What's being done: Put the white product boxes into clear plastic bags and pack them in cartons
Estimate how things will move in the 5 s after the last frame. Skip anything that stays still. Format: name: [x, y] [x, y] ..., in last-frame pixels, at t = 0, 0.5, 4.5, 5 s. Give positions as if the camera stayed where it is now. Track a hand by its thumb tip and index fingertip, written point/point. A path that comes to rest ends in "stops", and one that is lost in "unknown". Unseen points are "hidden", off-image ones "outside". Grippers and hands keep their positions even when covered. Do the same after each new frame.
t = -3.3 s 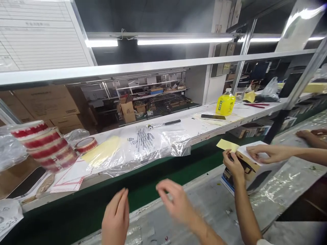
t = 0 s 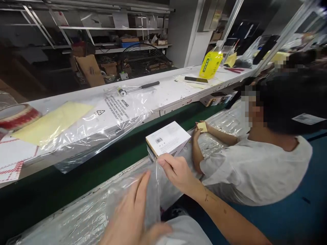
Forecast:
white Thunder Trail Pro product box: [169, 143] [169, 143] [152, 172] [147, 187]
clear plastic bag: [146, 197] [160, 189] [150, 170] [148, 188]
right hand: [160, 161]/[158, 167] [188, 190]/[179, 178] unknown

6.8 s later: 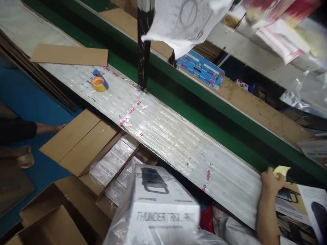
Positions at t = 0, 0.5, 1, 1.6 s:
white Thunder Trail Pro product box: [161, 204] [158, 176] [142, 161] [144, 158]
clear plastic bag: [156, 214] [160, 186] [142, 163] [146, 159]
cardboard carton of bagged boxes: [107, 167] [107, 167] [107, 167] [119, 170]
right hand: [280, 164]/[256, 164] [176, 202]/[167, 197] [150, 191]/[145, 184] [158, 174]/[154, 168]

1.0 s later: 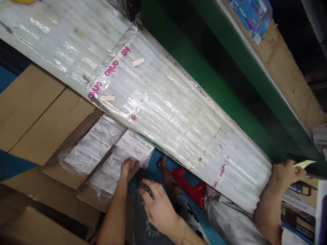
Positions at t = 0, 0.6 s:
clear plastic bag: [135, 151] [139, 146]
cardboard carton of bagged boxes: [96, 162] [103, 161]
left hand: [131, 159]/[132, 160] [124, 184]/[126, 182]
right hand: [148, 199]/[140, 189] [156, 165]/[151, 157]

